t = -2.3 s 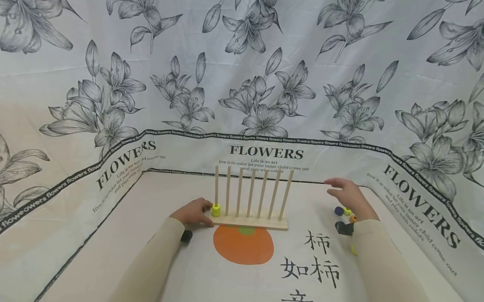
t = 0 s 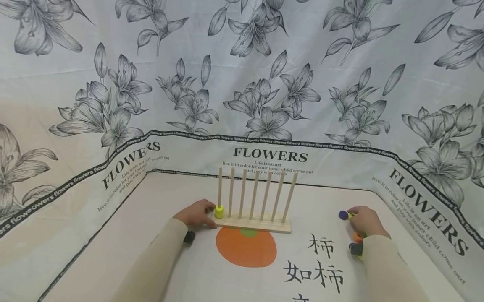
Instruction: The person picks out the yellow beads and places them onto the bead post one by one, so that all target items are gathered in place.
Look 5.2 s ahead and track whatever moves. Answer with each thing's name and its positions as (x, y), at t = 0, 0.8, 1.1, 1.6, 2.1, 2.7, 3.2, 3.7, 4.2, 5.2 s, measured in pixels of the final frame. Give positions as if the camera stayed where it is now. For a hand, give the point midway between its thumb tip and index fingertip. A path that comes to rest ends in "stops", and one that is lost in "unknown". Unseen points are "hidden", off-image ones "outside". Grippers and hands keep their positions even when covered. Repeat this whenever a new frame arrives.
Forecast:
yellow bead: (350, 216) (349, 210) (346, 205) (339, 198) (330, 190) (320, 181) (315, 175) (313, 172) (307, 166) (284, 157)
right hand: (357, 215) (356, 209) (352, 204) (343, 197) (334, 189) (325, 179) (320, 174) (319, 171) (312, 165) (290, 157)

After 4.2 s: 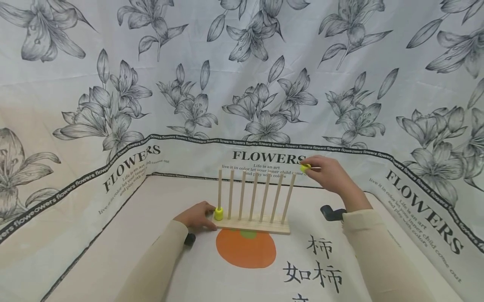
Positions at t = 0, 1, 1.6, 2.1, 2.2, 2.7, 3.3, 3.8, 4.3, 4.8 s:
yellow bead: (305, 168) (282, 159) (259, 159) (242, 160) (240, 161) (228, 164) (220, 167) (220, 170) (220, 207) (220, 207)
right hand: (310, 167) (288, 159) (264, 160) (247, 161) (245, 161) (235, 163) (226, 167) (227, 169) (227, 170) (235, 171)

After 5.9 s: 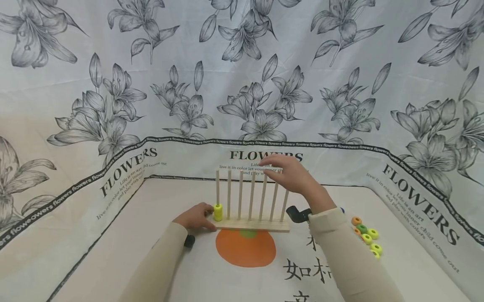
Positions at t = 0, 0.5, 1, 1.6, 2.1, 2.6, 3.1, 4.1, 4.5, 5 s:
yellow bead: (377, 248) (377, 248) (377, 248) (377, 248) (377, 248) (377, 248) (377, 248) (373, 248) (373, 244) (354, 231)
right hand: (269, 169) (283, 173) (300, 176) (326, 190) (343, 207) (357, 222) (369, 236) (376, 248) (375, 245) (359, 232)

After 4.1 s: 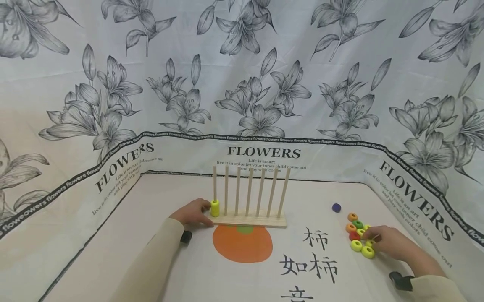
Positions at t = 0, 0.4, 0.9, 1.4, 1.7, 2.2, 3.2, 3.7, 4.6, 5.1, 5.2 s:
yellow bead: (370, 244) (370, 241) (351, 228) (336, 219) (331, 214) (325, 210) (312, 195) (293, 177) (263, 161) (252, 157) (249, 156)
right hand: (372, 244) (371, 241) (356, 228) (339, 220) (334, 215) (328, 210) (315, 195) (298, 178) (271, 162) (260, 158) (258, 157)

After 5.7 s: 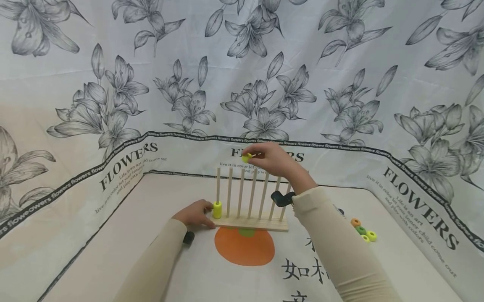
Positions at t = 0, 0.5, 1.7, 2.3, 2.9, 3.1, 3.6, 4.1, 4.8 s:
yellow bead: (247, 157) (236, 158) (219, 163) (218, 166) (218, 200) stops
right hand: (252, 159) (244, 158) (225, 163) (225, 166) (226, 167) (229, 166) (247, 166) (267, 165) (300, 167)

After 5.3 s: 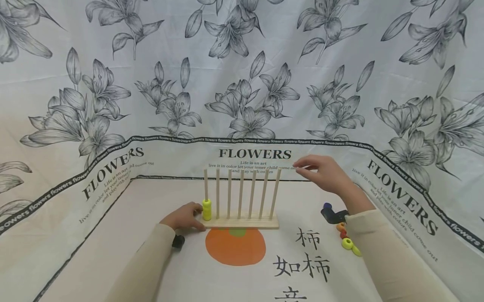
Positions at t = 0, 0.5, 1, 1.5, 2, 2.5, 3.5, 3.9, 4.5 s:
right hand: (302, 168) (318, 177) (328, 190) (334, 209) (340, 223) (347, 233) (357, 245) stops

